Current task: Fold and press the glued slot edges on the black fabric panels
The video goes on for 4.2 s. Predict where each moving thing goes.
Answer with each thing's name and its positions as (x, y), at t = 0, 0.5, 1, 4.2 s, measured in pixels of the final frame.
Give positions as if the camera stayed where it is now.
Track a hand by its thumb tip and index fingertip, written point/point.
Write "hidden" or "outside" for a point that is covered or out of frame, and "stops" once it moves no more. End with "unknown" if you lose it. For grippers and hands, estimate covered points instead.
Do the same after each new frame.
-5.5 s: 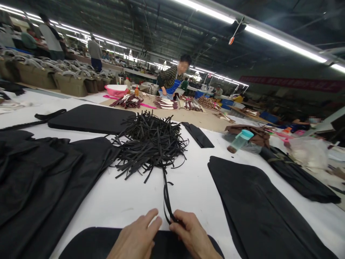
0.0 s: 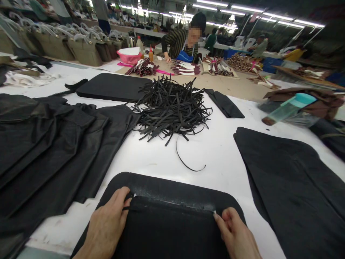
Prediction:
left hand: (125, 198)/(128, 195) (150, 231)/(172, 225) (156, 236)/(172, 221) (130, 187)/(129, 195)
right hand: (215, 214)/(223, 225) (189, 226)/(180, 212) (183, 226)/(172, 213) (214, 204)/(217, 215)

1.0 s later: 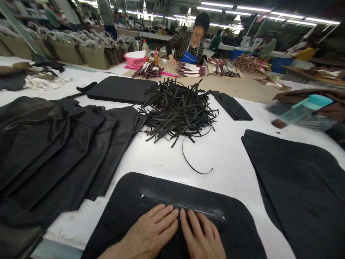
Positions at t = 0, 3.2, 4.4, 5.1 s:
left hand: (164, 238)/(179, 224) (138, 188)/(137, 195) (136, 200)/(149, 193) unknown
right hand: (190, 229)/(179, 215) (222, 208)/(225, 220) (226, 208)/(231, 221) (226, 208)/(231, 222)

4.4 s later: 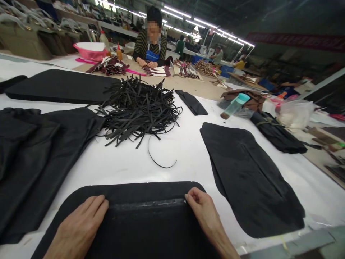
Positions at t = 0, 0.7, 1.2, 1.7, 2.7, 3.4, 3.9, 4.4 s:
right hand: (186, 194)/(190, 203) (187, 194)/(190, 204) (187, 200)/(180, 197) (181, 210)/(159, 192) (188, 211)/(176, 196) (157, 209)/(146, 200) (183, 210)/(168, 199) (185, 201)/(177, 194)

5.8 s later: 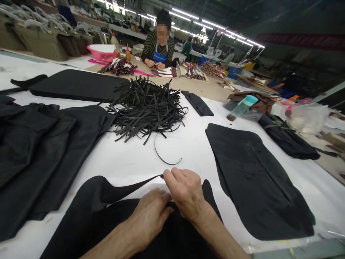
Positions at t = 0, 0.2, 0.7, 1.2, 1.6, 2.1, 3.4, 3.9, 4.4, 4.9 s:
black fabric panel with slot: (140, 229) (138, 221) (131, 223) (140, 220) (149, 219) (143, 221) (144, 220) (144, 221) (148, 223) (144, 222)
left hand: (167, 206)/(173, 203) (164, 204)/(168, 209) (168, 222)/(173, 226) (164, 206)/(166, 213) (120, 203)/(125, 209) (113, 202)/(123, 201) (134, 212)/(143, 209) (138, 217)/(146, 206) (136, 215)/(143, 200) (132, 210)/(143, 196)
right hand: (168, 176)/(166, 181) (175, 184)/(174, 178) (188, 186)/(181, 183) (184, 205)/(174, 198) (186, 200)/(180, 205) (160, 206)/(155, 209) (150, 210)/(145, 204) (155, 211)/(150, 207) (164, 212)/(159, 206) (161, 207)/(156, 201)

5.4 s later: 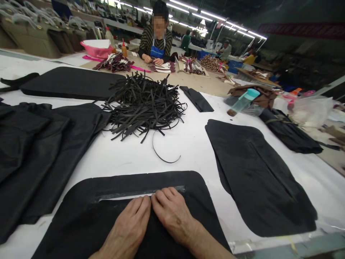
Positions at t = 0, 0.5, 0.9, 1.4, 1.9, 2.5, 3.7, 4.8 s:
black fabric panel with slot: (137, 219) (137, 218) (135, 213) (135, 211) (135, 218) (133, 222) (136, 217) (133, 220)
left hand: (141, 213)/(152, 202) (143, 213)/(157, 197) (156, 213)/(163, 197) (165, 205)/(180, 194) (173, 206)/(182, 192) (96, 217)/(112, 210) (80, 215)/(96, 211) (78, 208)/(99, 199)
right hand: (156, 205)/(153, 203) (177, 203)/(171, 199) (186, 201)/(179, 196) (196, 198)/(185, 192) (193, 201)/(183, 192) (147, 210)/(141, 213) (112, 212)/(100, 205) (138, 203)/(126, 204)

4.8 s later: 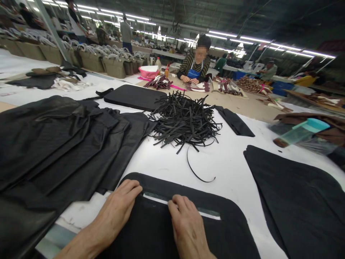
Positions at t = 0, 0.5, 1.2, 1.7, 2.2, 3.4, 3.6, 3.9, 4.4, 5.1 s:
left hand: (134, 194)/(146, 193) (145, 193)/(151, 196) (146, 190)/(151, 194) (148, 189)/(148, 195) (148, 188)/(148, 195) (147, 206)/(157, 196) (151, 211)/(164, 197) (153, 207)/(170, 196) (128, 199)/(145, 192) (157, 208)/(173, 200)
right hand: (176, 210)/(166, 207) (159, 199)/(155, 199) (170, 199)/(167, 202) (178, 201)/(176, 202) (179, 198)/(176, 203) (181, 195)/(177, 200) (181, 196)/(177, 199) (180, 196)/(177, 200) (181, 197)/(177, 200) (196, 206)/(195, 208)

